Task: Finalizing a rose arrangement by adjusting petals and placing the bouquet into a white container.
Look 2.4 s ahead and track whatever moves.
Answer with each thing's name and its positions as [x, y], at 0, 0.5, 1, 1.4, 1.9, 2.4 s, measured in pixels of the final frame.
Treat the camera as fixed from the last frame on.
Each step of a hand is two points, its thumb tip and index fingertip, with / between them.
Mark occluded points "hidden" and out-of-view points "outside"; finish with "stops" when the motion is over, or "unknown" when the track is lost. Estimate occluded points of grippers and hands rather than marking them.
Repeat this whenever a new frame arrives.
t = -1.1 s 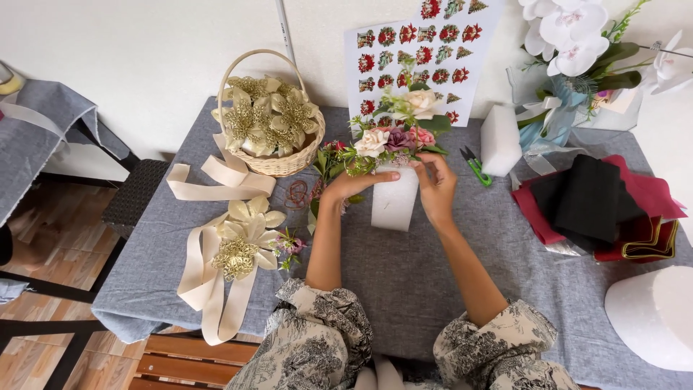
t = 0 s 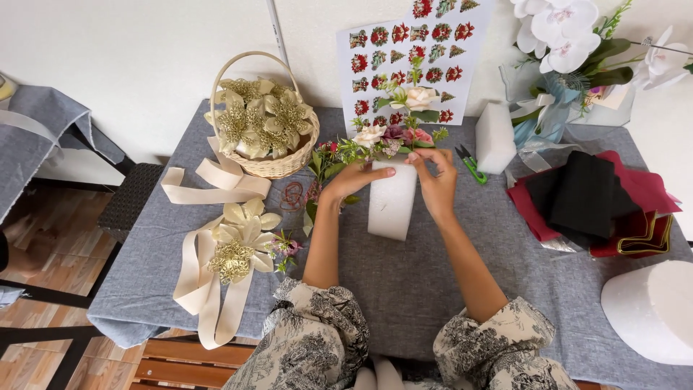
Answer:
left hand: [400, 169]/[392, 165] [381, 176]/[381, 170] [385, 175]/[383, 171] [384, 183]/[376, 177] [391, 178]/[379, 171] [390, 178]/[374, 161]

